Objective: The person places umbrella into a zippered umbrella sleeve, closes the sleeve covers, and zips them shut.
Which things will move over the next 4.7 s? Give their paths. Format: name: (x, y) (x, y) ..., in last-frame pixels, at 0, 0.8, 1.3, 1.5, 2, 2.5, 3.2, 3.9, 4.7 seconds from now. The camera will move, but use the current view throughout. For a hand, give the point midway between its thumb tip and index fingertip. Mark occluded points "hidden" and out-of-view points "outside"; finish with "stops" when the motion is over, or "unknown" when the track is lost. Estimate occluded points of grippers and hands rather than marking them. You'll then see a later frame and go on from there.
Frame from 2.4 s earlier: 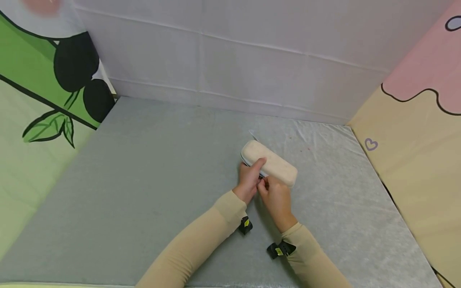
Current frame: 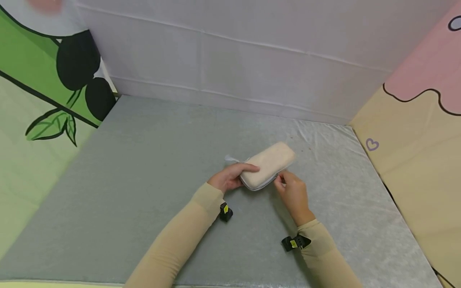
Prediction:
right hand: (273, 178) (273, 178) (273, 180) (272, 181) (272, 182) (271, 182) (269, 181) (267, 180) (264, 182)

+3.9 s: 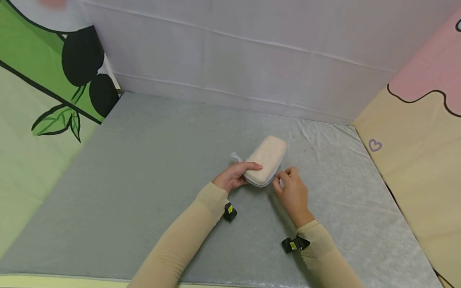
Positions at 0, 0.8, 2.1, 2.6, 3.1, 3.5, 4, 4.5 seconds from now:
left hand: (255, 166) (255, 165) (254, 165) (254, 163) (255, 162) (254, 162) (256, 161) (254, 156)
right hand: (269, 179) (267, 181) (265, 185) (264, 185) (262, 187) (261, 188) (255, 187) (256, 185)

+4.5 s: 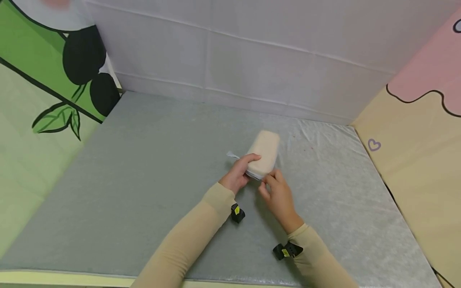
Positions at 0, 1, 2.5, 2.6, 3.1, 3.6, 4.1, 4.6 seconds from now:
right hand: (257, 184) (266, 181) (261, 184) (260, 184) (258, 183) (256, 182) (255, 181) (253, 180)

